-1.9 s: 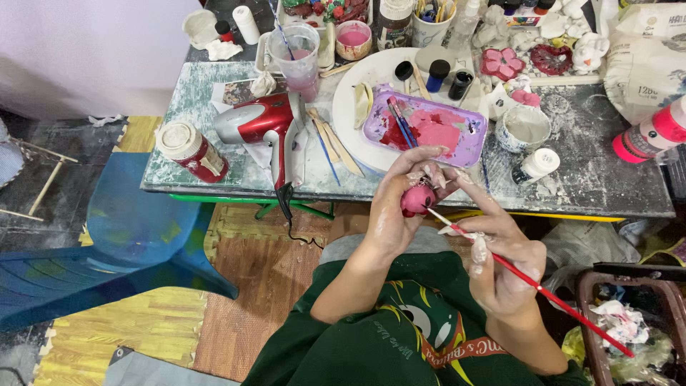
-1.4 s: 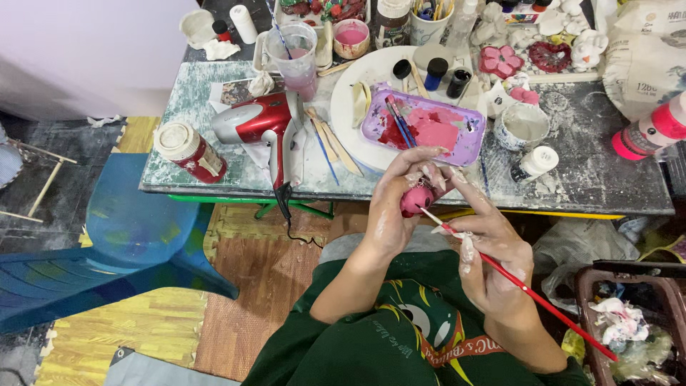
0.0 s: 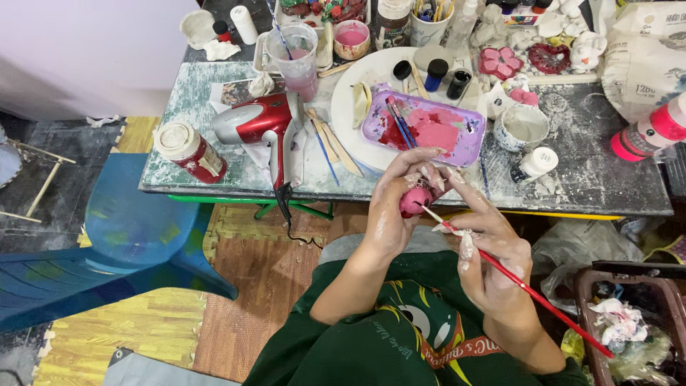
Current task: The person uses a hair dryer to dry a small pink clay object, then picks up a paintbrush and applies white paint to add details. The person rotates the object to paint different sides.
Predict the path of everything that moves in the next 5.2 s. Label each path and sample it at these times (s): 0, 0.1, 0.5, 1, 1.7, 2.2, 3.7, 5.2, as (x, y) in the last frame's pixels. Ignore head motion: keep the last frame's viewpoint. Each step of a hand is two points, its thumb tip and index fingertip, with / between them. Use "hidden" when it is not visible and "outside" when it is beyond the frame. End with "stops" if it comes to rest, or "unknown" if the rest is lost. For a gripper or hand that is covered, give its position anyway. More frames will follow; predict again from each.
long red paintbrush: (516, 280) (517, 281) (520, 282) (528, 281) (520, 273) (519, 273) (548, 273) (516, 280)
right hand: (460, 233)/(441, 234) (459, 234)/(442, 235) (461, 237)/(447, 242) (472, 242)/(481, 235) (465, 237)/(473, 229) (463, 234)/(460, 237) (495, 237)/(509, 231) (462, 235)/(455, 240)

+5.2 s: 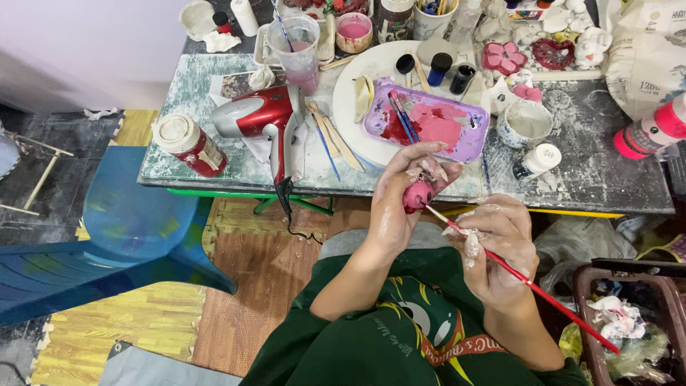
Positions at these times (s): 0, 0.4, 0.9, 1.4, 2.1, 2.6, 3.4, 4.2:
right hand: (466, 231)/(459, 237) (468, 231)/(468, 241) (466, 235)/(468, 243) (465, 234)/(465, 242) (466, 232)/(466, 241) (463, 234)/(466, 241) (465, 233)/(467, 242) (466, 231)/(476, 238)

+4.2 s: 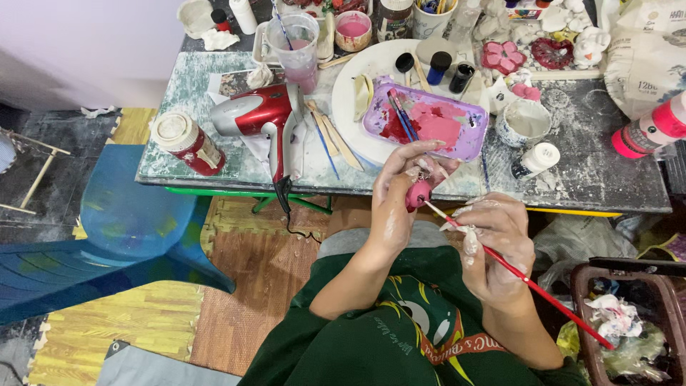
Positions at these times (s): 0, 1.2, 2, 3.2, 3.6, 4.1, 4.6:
small pink clay figure: (418, 193) (417, 193) (404, 181) (399, 176) (409, 175) (420, 178) (418, 178)
long red paintbrush: (518, 274) (521, 274) (620, 160) (565, 55) (615, 160) (537, 266) (527, 263)
left hand: (415, 171)/(434, 146) (415, 170)/(436, 145) (401, 160)/(419, 134) (396, 156)/(413, 131) (405, 150)/(424, 124) (416, 151)/(436, 123) (415, 152)/(435, 122)
right hand: (466, 231)/(476, 238) (467, 233)/(463, 237) (575, 130)/(586, 134) (537, 51)/(540, 56) (579, 147)/(573, 152) (473, 219)/(464, 224) (467, 217)/(450, 218)

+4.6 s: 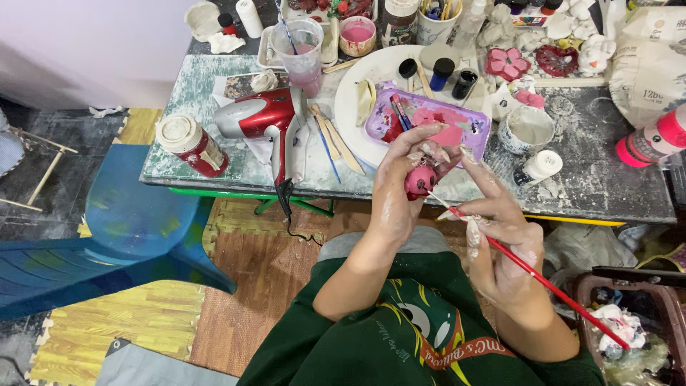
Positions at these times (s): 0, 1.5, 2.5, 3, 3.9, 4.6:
right hand: (467, 221)/(450, 221) (464, 221)/(454, 226) (463, 219)/(451, 227) (465, 219)/(453, 220) (464, 219)/(466, 223) (469, 220)/(459, 232)

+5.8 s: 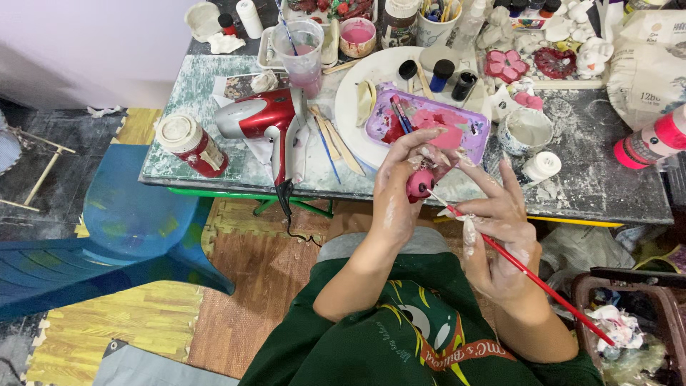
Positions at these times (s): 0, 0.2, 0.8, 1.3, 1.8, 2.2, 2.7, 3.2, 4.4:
right hand: (470, 218)/(456, 224) (470, 217)/(457, 225) (467, 221)/(458, 230) (467, 219)/(469, 225) (468, 218)/(467, 229) (467, 217)/(466, 222) (468, 219)/(462, 231) (466, 218)/(465, 224) (471, 220)/(480, 222)

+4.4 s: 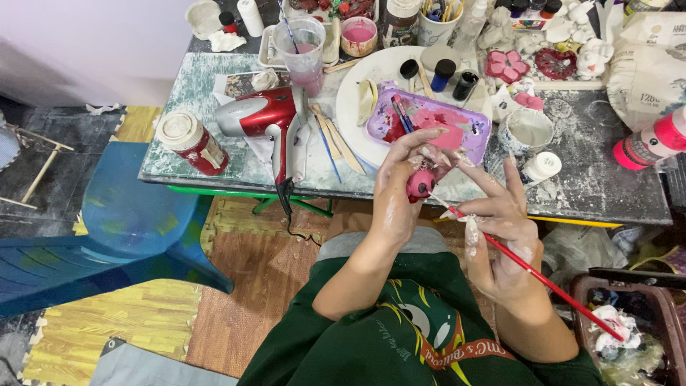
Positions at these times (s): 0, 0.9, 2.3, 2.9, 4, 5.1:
long red paintbrush: (524, 265) (525, 267) (526, 267) (526, 266) (544, 267) (543, 248)
right hand: (472, 219)/(481, 222) (471, 220)/(475, 230) (472, 219)/(475, 229) (471, 219)/(476, 226) (488, 220)/(497, 220) (486, 215)/(483, 217)

